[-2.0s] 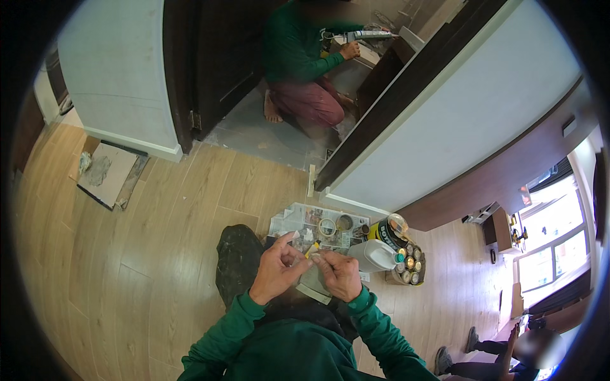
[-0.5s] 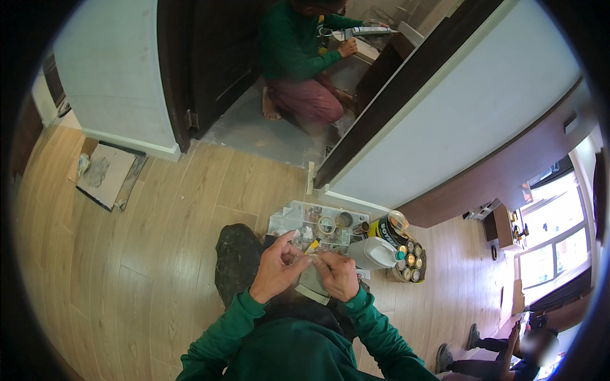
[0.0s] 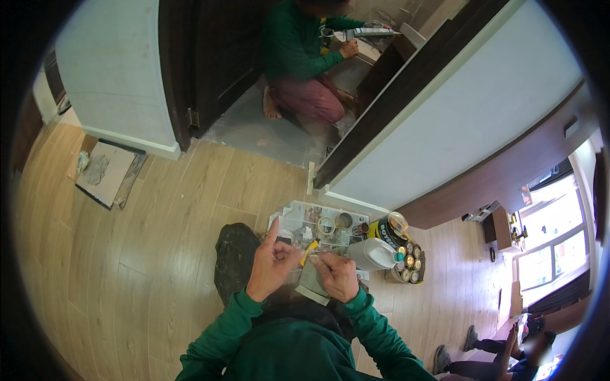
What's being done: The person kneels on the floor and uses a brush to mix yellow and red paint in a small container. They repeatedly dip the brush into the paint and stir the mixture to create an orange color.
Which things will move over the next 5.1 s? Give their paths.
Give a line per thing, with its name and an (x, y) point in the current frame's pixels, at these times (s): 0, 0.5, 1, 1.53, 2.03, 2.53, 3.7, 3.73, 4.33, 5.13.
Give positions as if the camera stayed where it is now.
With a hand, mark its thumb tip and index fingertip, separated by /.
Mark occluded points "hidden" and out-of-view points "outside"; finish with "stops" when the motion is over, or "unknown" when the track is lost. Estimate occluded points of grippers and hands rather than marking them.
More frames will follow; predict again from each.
grey-green rectangular plastic mixing tray: (313, 283) (313, 284) (313, 284) (313, 283) (312, 283) (312, 282) (307, 284) (308, 282) (304, 280) (316, 271)
left hand: (300, 253)/(277, 220) (299, 250)/(273, 217) (299, 251)/(269, 221) (299, 251)/(271, 222) (300, 252)/(271, 222) (257, 252)/(251, 242) (245, 264)/(242, 256) (245, 263)/(242, 255) (243, 260)/(241, 256) (260, 237)/(251, 211)

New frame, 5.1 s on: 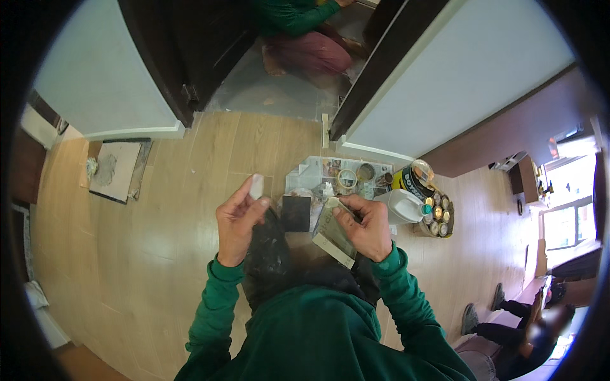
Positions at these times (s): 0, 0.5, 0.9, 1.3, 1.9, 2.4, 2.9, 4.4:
grey-green rectangular plastic mixing tray: (333, 235) (346, 247) (377, 261) (373, 253) (366, 249) (365, 247) (369, 252) (372, 261)
short piece of masking tape: (256, 187) (331, 171) (379, 222) (378, 216) (369, 212) (372, 214) (373, 212) (374, 220)
left hand: (266, 204)/(254, 176) (339, 214)/(329, 153) (366, 225)/(379, 209) (371, 227)/(377, 201) (361, 223)/(365, 198) (365, 225)/(369, 195) (363, 229)/(370, 196) (370, 234)/(367, 222)
right hand: (336, 210)/(337, 203) (359, 224)/(360, 214) (379, 234)/(376, 221) (387, 230)/(390, 222) (379, 225)/(380, 219) (378, 222)/(378, 218) (380, 224)/(377, 214) (376, 234)/(378, 225)

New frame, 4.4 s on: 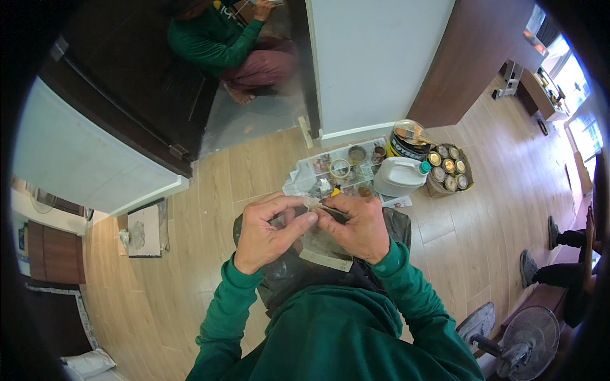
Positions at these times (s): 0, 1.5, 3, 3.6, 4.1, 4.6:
grey-green rectangular plastic mixing tray: (324, 244) (326, 243) (326, 244) (323, 246) (322, 238) (324, 220)
short piece of masking tape: (312, 203) (323, 210) (321, 207) hidden hidden hidden
right hand: (318, 215)/(321, 206) (331, 225)/(332, 212) (325, 216)/(328, 205) (324, 215)/(324, 201) (326, 209)/(325, 200) (334, 193)/(340, 165)

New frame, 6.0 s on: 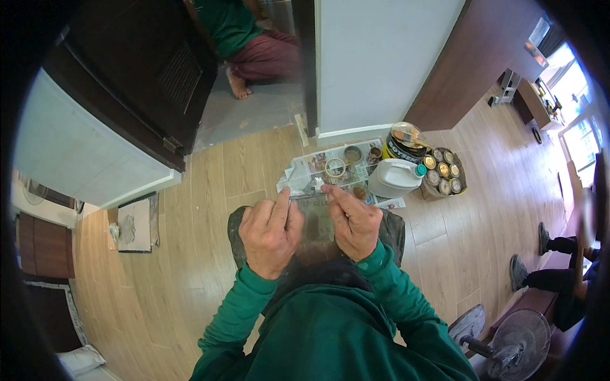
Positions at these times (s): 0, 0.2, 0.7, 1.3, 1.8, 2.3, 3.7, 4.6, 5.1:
grey-green rectangular plastic mixing tray: (314, 217) (312, 215) (305, 217) (319, 249) (318, 241) (324, 251) (329, 232) (342, 238) (338, 238)
short piece of masking tape: hidden hidden hidden (306, 217) (301, 203) (293, 158) (291, 170) (311, 215) (307, 203)
left hand: (292, 204)/(286, 188) (288, 202)/(284, 188) (278, 204)/(271, 196) (301, 216)/(301, 208) (288, 207)/(289, 196) (294, 199)/(285, 161) (309, 210)/(281, 169) (304, 219)/(303, 208) (307, 209)/(301, 193)
right hand: (332, 197)/(328, 183) (337, 198)/(335, 172) (324, 215)/(330, 168) (330, 230)/(318, 173) (334, 223)/(319, 179) (331, 230)/(316, 179) (321, 209)/(315, 197) (333, 208)/(325, 199) (326, 211)/(318, 201)

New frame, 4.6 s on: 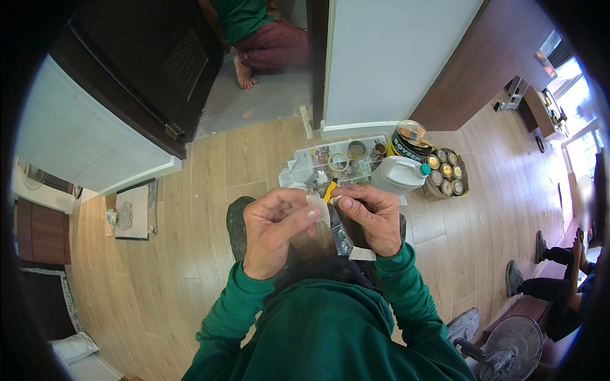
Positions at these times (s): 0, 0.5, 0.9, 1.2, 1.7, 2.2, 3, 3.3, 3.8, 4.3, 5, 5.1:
grey-green rectangular plastic mixing tray: (348, 233) (344, 233) (340, 230) (342, 227) (340, 230) (338, 235) (300, 266) (319, 247) (349, 225) (397, 239) stops
short piece of masking tape: (318, 209) (314, 196) (312, 190) (323, 192) (326, 196) hidden hidden hidden hidden hidden hidden hidden
left hand: (310, 212)/(310, 200) (314, 202)/(308, 185) (313, 199)/(303, 184) (317, 198)/(313, 185) (319, 200)/(322, 187) (312, 203)/(319, 194) (278, 237)/(280, 236) (300, 223)/(304, 220) (311, 214)/(311, 201) (266, 226)/(262, 208) (397, 233)/(384, 237) (399, 233)/(386, 239)
right hand: (340, 203)/(332, 192) (333, 204)/(325, 194) (333, 199)/(328, 188) (332, 201)/(329, 191) (333, 203)/(332, 192) (328, 207)/(325, 198) (292, 245)/(291, 237) (321, 227)/(320, 218) (362, 211)/(365, 209) (408, 227)/(408, 225) stops

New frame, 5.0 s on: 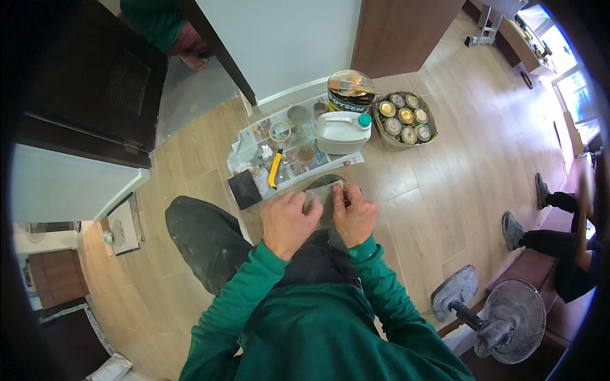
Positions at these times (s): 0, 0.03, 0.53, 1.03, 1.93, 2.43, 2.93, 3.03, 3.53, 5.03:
grey-green rectangular plastic mixing tray: (322, 201) (322, 201) (304, 206) (282, 182) (281, 165) (257, 150) (259, 151) (259, 149) (251, 144) (241, 147)
left hand: (315, 199)/(300, 206) (316, 200)/(301, 208) (291, 196)/(282, 201) (276, 210)/(272, 158) (280, 192)/(265, 150) (263, 177)/(240, 134) (262, 181)/(239, 135) (262, 179)/(239, 133) (255, 169)/(234, 129) (247, 172)/(220, 137)
right hand: (335, 189)/(340, 184) (335, 188)/(340, 185) (314, 188)/(318, 188) (297, 173)/(308, 155) (283, 185)/(278, 177) (372, 124)/(373, 124) (387, 113)/(390, 117) (388, 109)/(389, 110) (382, 98)/(382, 100) (396, 104)/(394, 106)

